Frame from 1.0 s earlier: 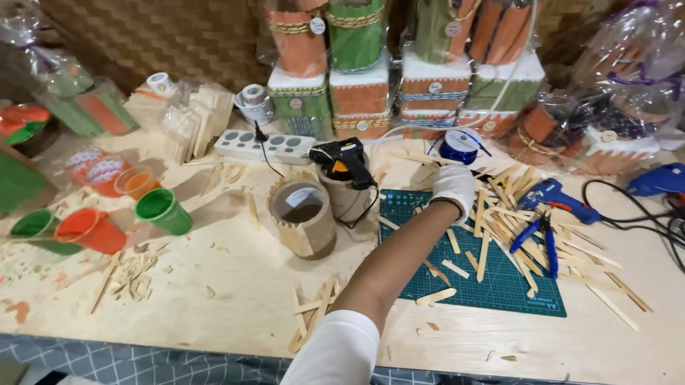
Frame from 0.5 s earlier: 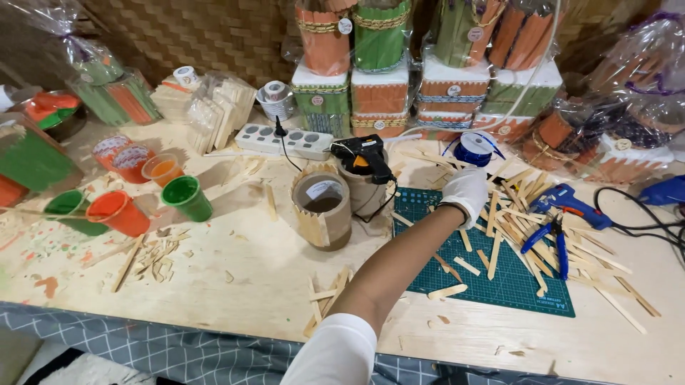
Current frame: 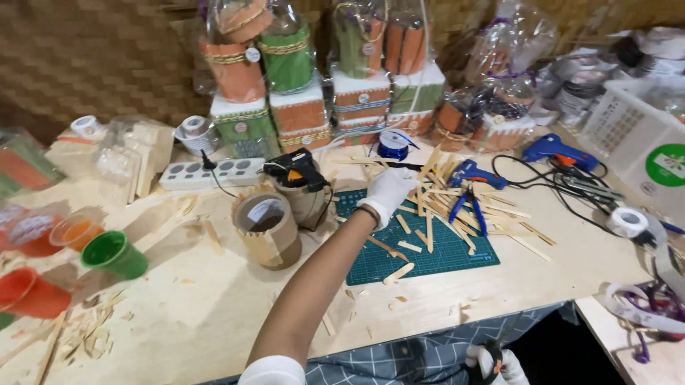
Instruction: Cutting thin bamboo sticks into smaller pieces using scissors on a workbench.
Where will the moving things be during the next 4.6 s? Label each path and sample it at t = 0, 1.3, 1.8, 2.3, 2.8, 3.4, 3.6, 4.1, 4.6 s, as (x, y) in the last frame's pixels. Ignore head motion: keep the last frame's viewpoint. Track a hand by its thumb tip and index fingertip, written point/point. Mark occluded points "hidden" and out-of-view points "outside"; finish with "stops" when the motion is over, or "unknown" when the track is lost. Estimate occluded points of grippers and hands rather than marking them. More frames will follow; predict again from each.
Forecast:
black and orange scissors: (489, 360) (430, 348) (376, 370) (364, 375) outside outside (401, 381) outside (466, 380)
flat bamboo stick: hidden (403, 303) (362, 357) (351, 360) (351, 366) (328, 348) (341, 337) (372, 333) (414, 340)
left hand: (419, 181)/(416, 179) (394, 330)/(408, 325) (354, 378)/(364, 382) outside outside (326, 334)/(348, 370) (338, 325)/(362, 345) (369, 326)/(392, 319) (411, 330)/(419, 327)
right hand: (482, 351)/(472, 353) (416, 356)/(427, 324) (361, 382)/(369, 356) outside/(358, 354) outside/(357, 376) outside/(362, 343) outside/(392, 348) (389, 371)/(409, 353) (440, 372)/(457, 351)

